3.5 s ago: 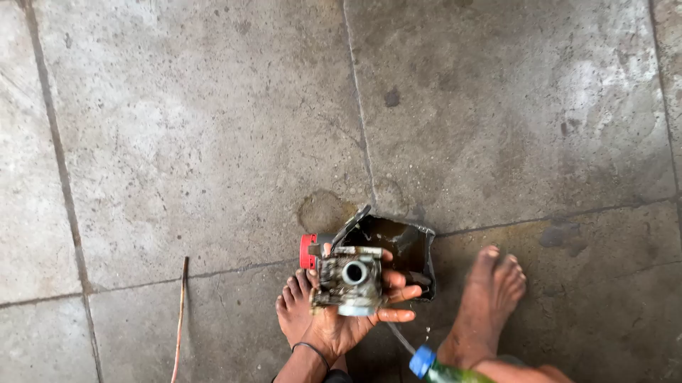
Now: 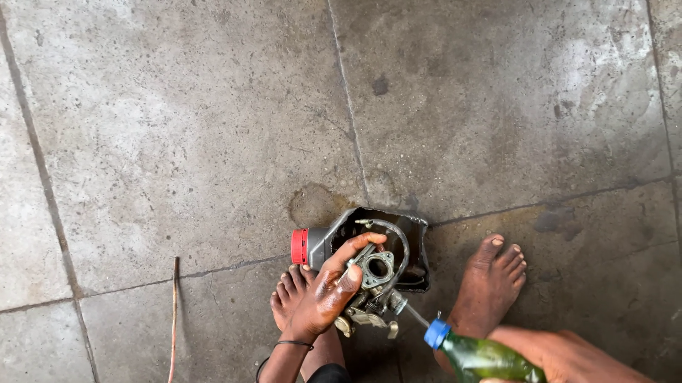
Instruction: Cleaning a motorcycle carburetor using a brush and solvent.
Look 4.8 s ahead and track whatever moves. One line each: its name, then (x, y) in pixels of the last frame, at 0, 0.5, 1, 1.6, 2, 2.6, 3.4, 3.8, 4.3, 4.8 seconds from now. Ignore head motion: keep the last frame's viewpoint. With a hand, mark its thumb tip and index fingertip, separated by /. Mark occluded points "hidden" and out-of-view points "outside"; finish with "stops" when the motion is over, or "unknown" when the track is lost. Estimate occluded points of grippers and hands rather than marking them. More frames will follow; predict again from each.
metal carburetor: (371, 287) (384, 274) (364, 271) (328, 276) (322, 281) (306, 288) (315, 282) (325, 281) (333, 253) (344, 246)
green plastic bottle with blue cap: hidden hidden (497, 367) (494, 203) (492, 216) stops
wooden-handled brush: hidden hidden hidden (379, 276) (379, 276) (365, 275) (384, 249) (376, 263) (467, 240) (434, 282)
left hand: (363, 267)/(380, 242) (403, 285)/(385, 232) (371, 271)/(344, 241) (308, 275)/(310, 243) (301, 281)/(299, 247) (266, 301)/(286, 252) (268, 290)/(289, 248) (276, 277)/(298, 250) (296, 252)/(304, 238) (332, 268)/(303, 244)

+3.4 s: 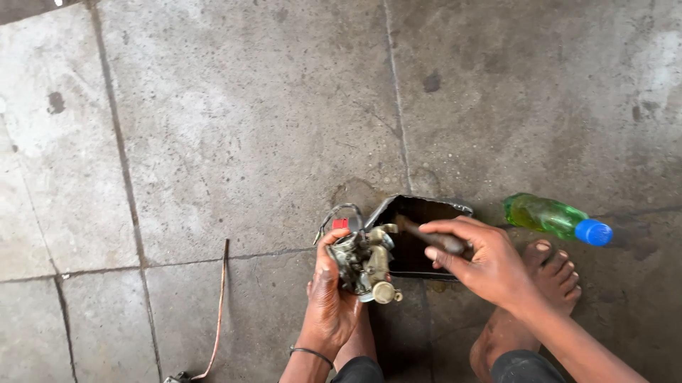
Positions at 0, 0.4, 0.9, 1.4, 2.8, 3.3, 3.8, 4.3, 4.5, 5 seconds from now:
metal carburetor: (364, 263) (374, 265) (383, 243) (395, 238) (402, 234) (396, 242) (392, 256) (380, 288) (380, 301) (380, 310)
wooden-handled brush: (435, 238) (426, 250) (525, 236) (485, 264) (456, 322) (459, 317) (464, 329) (563, 303) (509, 325) (520, 283)
left hand: (322, 260)/(343, 231) (329, 253)/(350, 235) (348, 236)/(356, 227) (381, 257)/(355, 232) (380, 261)/(356, 236) (382, 259)/(362, 225) (359, 250)/(370, 239) (374, 270)/(345, 246) (381, 281)/(352, 252) (374, 275)/(353, 254)
right hand: (430, 254)/(424, 227) (409, 259)/(411, 240) (522, 230)/(517, 217) (456, 261)/(472, 252) (428, 310)/(446, 310) (429, 315)/(454, 314) (425, 308)/(452, 312) (518, 302)/(532, 291) (476, 319)/(491, 315) (482, 283)/(492, 287)

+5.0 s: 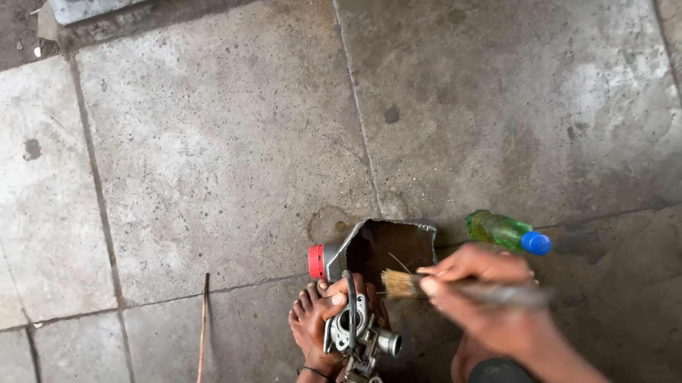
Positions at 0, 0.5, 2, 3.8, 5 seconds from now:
metal carburetor: (360, 335) (360, 334) (336, 315) (323, 313) (323, 313)
wooden-handled brush: (464, 290) (450, 303) (411, 356) (394, 369) (422, 358)
left hand: (352, 300)/(329, 281) (350, 303)/(325, 285) (312, 272)/(339, 273) (303, 273)/(330, 275) (293, 279)/(321, 275)
right hand: (439, 295)/(449, 298) (427, 297)/(438, 303) (413, 377)/(411, 364) (417, 364)/(411, 362) (400, 363)/(397, 354)

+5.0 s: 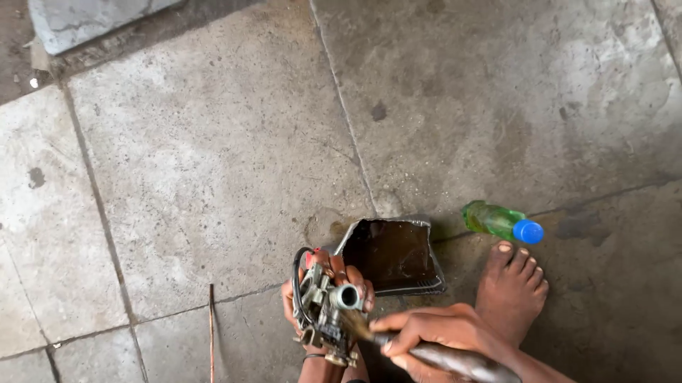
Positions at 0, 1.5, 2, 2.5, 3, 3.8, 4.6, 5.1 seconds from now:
metal carburetor: (327, 309) (333, 308) (360, 297) (353, 292) (347, 291) (347, 308) (342, 322) (353, 338)
wooden-handled brush: (424, 351) (423, 352) (468, 334) (473, 319) (453, 328) (479, 355) (459, 357) (467, 365)
left hand: (298, 277)/(324, 272) (300, 274)/(330, 272) (323, 264)/(349, 264) (319, 263)/(347, 265) (316, 260)/(347, 261) (323, 270)/(346, 278) (309, 290)/(332, 290) (315, 301)/(346, 303)
right hand: (402, 356)/(400, 348) (395, 357)/(390, 359) (413, 319)/(411, 303) (389, 310)/(391, 294) (380, 322)/(380, 312) (398, 357)/(393, 339) (400, 347)/(394, 330) (405, 370)/(394, 354)

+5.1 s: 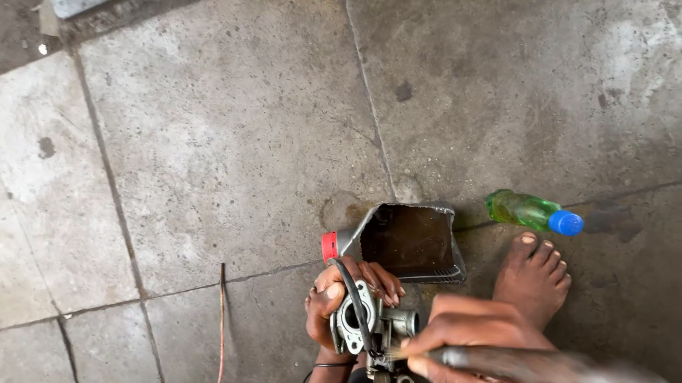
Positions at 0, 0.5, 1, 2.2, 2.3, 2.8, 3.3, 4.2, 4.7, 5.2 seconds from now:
metal carburetor: (371, 328) (355, 324) (349, 317) (354, 308) (351, 303) (350, 298) (334, 317) (356, 324) (383, 309) (393, 282)
wooden-handled brush: (496, 362) (511, 357) (485, 348) (471, 335) (468, 370) (457, 346) (493, 286) (433, 306) (433, 297) (493, 263)
left hand: (330, 288)/(362, 290) (318, 281)/(346, 282) (334, 254)/(356, 277) (325, 261)/(354, 269) (322, 257)/(351, 270) (318, 259)/(346, 264) (308, 262)/(335, 276) (340, 275)/(353, 271) (348, 256)/(380, 240) (381, 281)/(382, 255)
right hand: (427, 364)/(415, 347) (435, 369)/(415, 356) (416, 352)/(409, 329) (422, 325)/(424, 312) (424, 359)/(417, 349) (402, 348)/(400, 337) (432, 299)/(424, 290) (412, 318)/(390, 306) (418, 304)/(397, 272) (466, 290)/(455, 270)

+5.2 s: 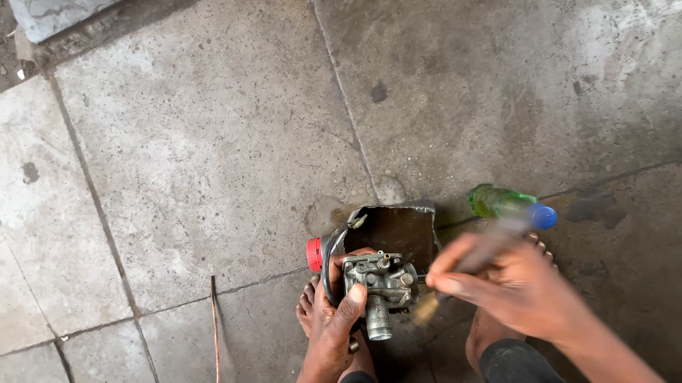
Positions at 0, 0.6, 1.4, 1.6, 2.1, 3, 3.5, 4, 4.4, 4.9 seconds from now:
metal carburetor: (376, 287) (368, 280) (336, 275) (343, 273) (342, 264) (339, 269) (321, 286) (323, 285) (336, 275) (341, 268)
green plastic bottle with blue cap: (508, 204) (508, 204) (508, 204) (508, 204) (508, 204) (508, 204) (508, 204) (508, 204) (508, 204) (509, 302)
wooden-handled brush: (472, 262) (484, 320) (443, 364) (423, 340) (398, 346) (419, 341) (475, 306) (425, 253) (417, 256) (417, 256)
left hand: (364, 287)/(365, 260) (350, 288)/(348, 259) (286, 274)/(334, 257) (295, 270)/(340, 259) (297, 267)/(333, 254) (293, 272)/(326, 263) (266, 277)/(321, 266) (284, 280)/(321, 264) (292, 269)/(326, 254) (304, 264)/(328, 263)
right hand: (447, 291)/(436, 271) (417, 297)/(415, 286) (409, 364)/(406, 357) (396, 340)/(397, 333) (421, 375)/(392, 358) (402, 340)/(413, 336) (450, 321)/(446, 306) (455, 320)/(435, 283) (521, 259)/(567, 203) (515, 304)/(515, 288)

